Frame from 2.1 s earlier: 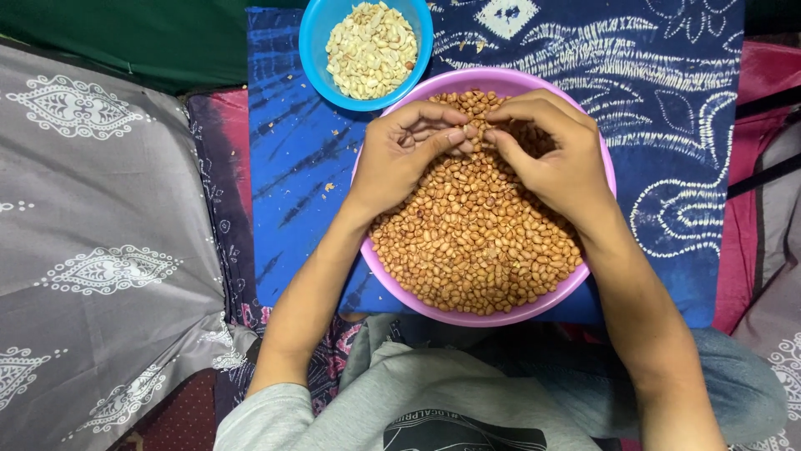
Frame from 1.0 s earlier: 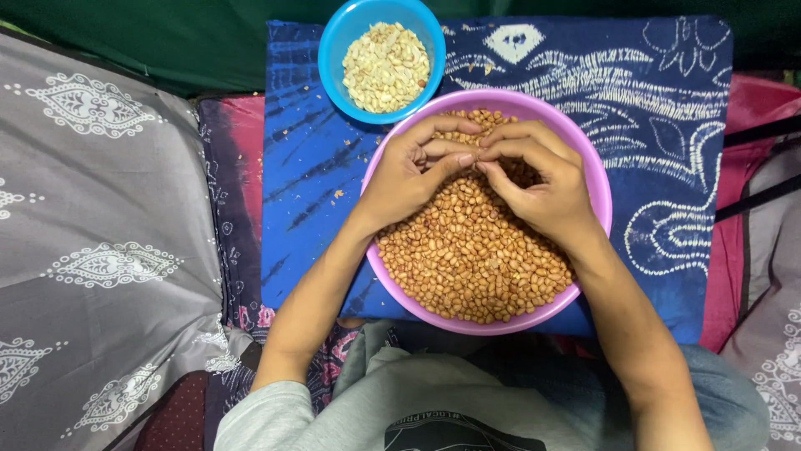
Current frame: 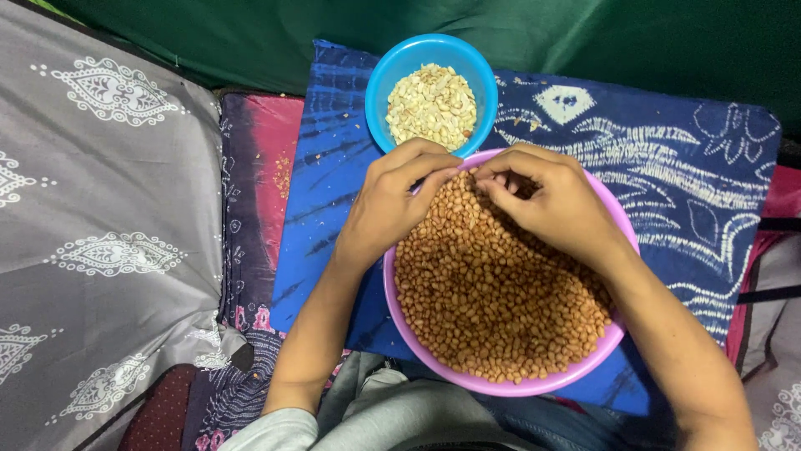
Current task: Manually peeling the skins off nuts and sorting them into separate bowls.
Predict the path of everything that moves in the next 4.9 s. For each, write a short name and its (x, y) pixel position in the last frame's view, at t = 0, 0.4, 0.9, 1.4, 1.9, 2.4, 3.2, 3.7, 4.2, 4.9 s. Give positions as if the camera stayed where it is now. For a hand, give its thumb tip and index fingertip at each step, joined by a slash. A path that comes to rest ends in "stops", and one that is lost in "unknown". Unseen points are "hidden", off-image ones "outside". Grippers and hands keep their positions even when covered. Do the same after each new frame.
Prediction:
left hand: (452, 171)/(462, 167) (453, 164)/(453, 134) (497, 192)/(492, 144) (508, 185)/(511, 155) (501, 182)/(509, 168) (467, 211)/(473, 213) (487, 219)/(487, 214) (479, 220)/(483, 214) (470, 218)/(479, 207) (464, 216)/(476, 204)
right hand: (492, 188)/(480, 181) (479, 162)/(465, 139) (508, 186)/(507, 186) (530, 185)/(525, 182) (525, 215)/(514, 209) (517, 274)/(500, 269) (528, 233)/(519, 223) (519, 236)/(503, 214) (514, 223)/(489, 192) (515, 220)/(495, 187)

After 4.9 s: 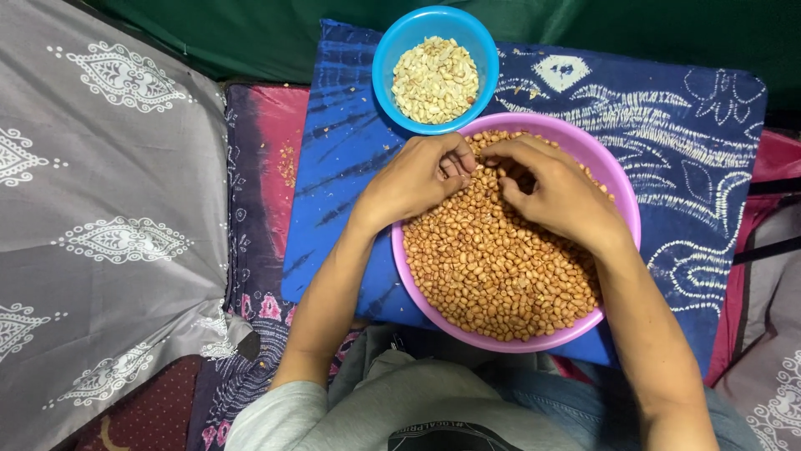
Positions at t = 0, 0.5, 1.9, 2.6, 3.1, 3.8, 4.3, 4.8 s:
brown-skinned peanut: hidden hidden hidden hidden (507, 171) hidden hidden (510, 155)
left hand: (457, 183)/(469, 170) (465, 194)/(469, 177) (453, 111)/(466, 97) (498, 148)/(502, 140) (508, 164)/(502, 155) (513, 175)/(518, 156) (509, 174)/(516, 167) (505, 160)/(516, 153)
right hand: (507, 184)/(487, 153) (498, 187)/(478, 154) (497, 177)/(484, 145) (511, 154)/(512, 113) (516, 190)/(511, 169) (514, 168)/(522, 157) (510, 172)/(518, 166) (519, 157)/(517, 149)

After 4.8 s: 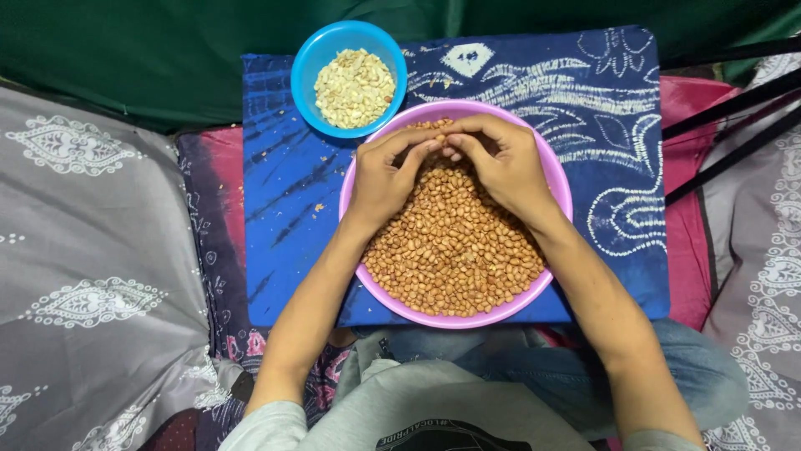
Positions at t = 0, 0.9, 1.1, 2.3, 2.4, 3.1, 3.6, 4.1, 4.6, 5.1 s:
brown-skinned peanut: (441, 138) (445, 148) (446, 151) (447, 150) (447, 150) (443, 153) (441, 161) stops
left hand: (437, 143)/(444, 135) (435, 144)/(444, 140) (437, 151)/(447, 149) (450, 157)/(444, 143) (449, 158)/(446, 145) (444, 167)/(439, 150) (443, 173)/(442, 156) (439, 170)/(435, 157) stops
right hand: (449, 138)/(445, 131) (451, 143)/(445, 141) (450, 151)/(452, 153) (453, 150)/(454, 146) (453, 151)/(455, 148) (447, 153)/(449, 144) (450, 159)/(449, 162) (451, 158)/(455, 158) (450, 161)/(455, 159) (446, 163)/(457, 158)

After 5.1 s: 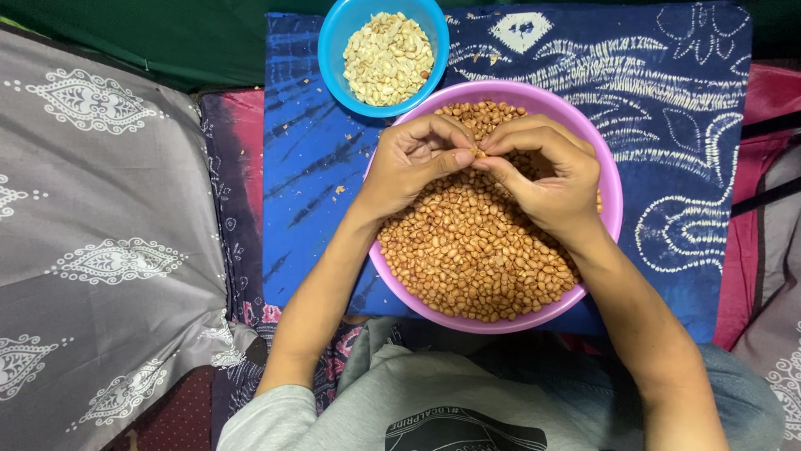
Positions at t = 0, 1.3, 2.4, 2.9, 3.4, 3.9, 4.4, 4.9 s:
brown-skinned peanut: (479, 153) (486, 138) (484, 146) (481, 155) stops
left hand: (468, 157)/(467, 145) (475, 147)/(473, 137) (470, 148)/(479, 142) (465, 155)/(474, 148) (462, 158)/(474, 152) (465, 154)/(479, 147) (468, 165)/(474, 159) (469, 156)/(483, 142)
right hand: (479, 156)/(491, 151) (498, 137)/(498, 131) (498, 141)/(512, 116) (494, 155)/(508, 140) (494, 159)/(508, 149) (494, 159)/(530, 134) (491, 163)/(523, 147) (493, 162)/(531, 141)

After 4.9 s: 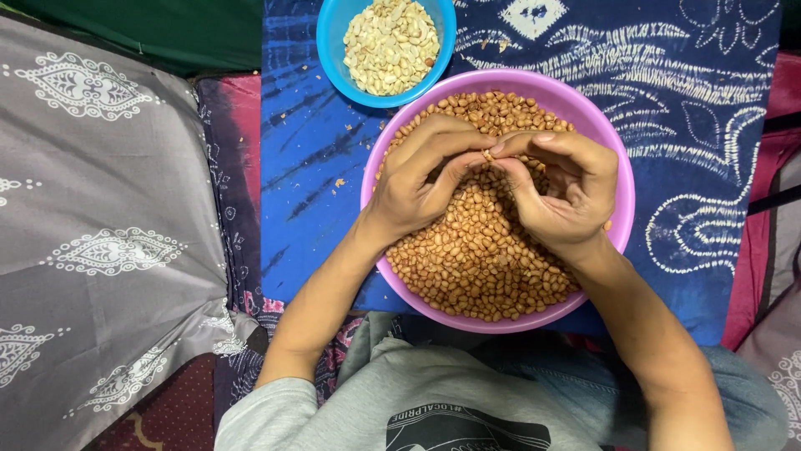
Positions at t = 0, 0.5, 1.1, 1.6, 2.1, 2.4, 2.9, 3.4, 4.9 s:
left hand: (474, 153)/(490, 139) (473, 152)/(485, 140) (471, 158)/(484, 143) (474, 158)/(479, 141) (474, 154)/(475, 142) (478, 152)/(482, 138) (476, 152)/(488, 152) (474, 151)/(481, 145) (480, 163)/(485, 160)
right hand: (501, 159)/(542, 138) (498, 151)/(534, 117) (500, 154)/(514, 134) (497, 153)/(530, 122) (504, 151)/(531, 118) (499, 155)/(514, 126) (507, 150)/(542, 102) (499, 153)/(524, 121) (499, 168)/(526, 132)

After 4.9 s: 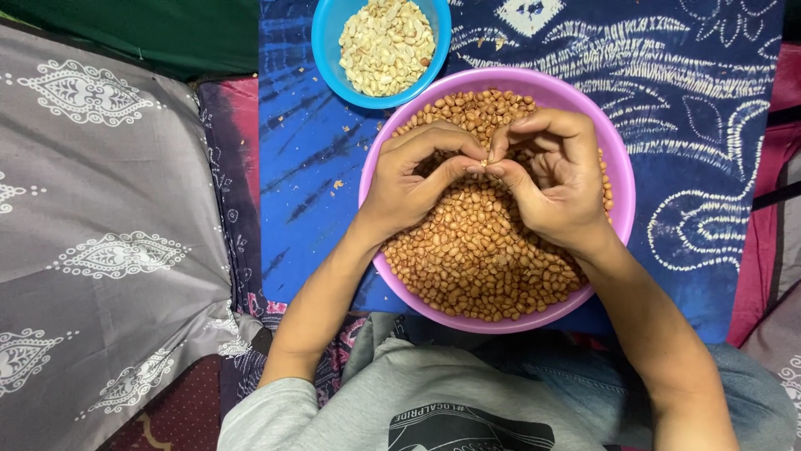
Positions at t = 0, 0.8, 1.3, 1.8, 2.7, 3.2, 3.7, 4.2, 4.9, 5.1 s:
brown-skinned peanut: (484, 162) (482, 162) (469, 146) (488, 152) (478, 148) (477, 153) (481, 156) (476, 152) (482, 156) hidden
left hand: (475, 159)/(481, 156) (476, 160)/(479, 154) (461, 142)/(475, 143) (474, 153)/(483, 148) (463, 154)/(482, 143) (462, 158)/(481, 153) (469, 161)/(487, 153) (466, 153)/(475, 146) (461, 160)/(480, 155) (461, 161)/(482, 155)
right hand: (495, 164)/(521, 127) (492, 155)/(489, 148) (496, 152)/(489, 144) (494, 151)/(494, 145) (492, 148)/(485, 149) (486, 158)/(485, 158) (488, 157)/(489, 158) (488, 156)/(484, 147) (486, 158)/(501, 140) (485, 153)/(510, 117)

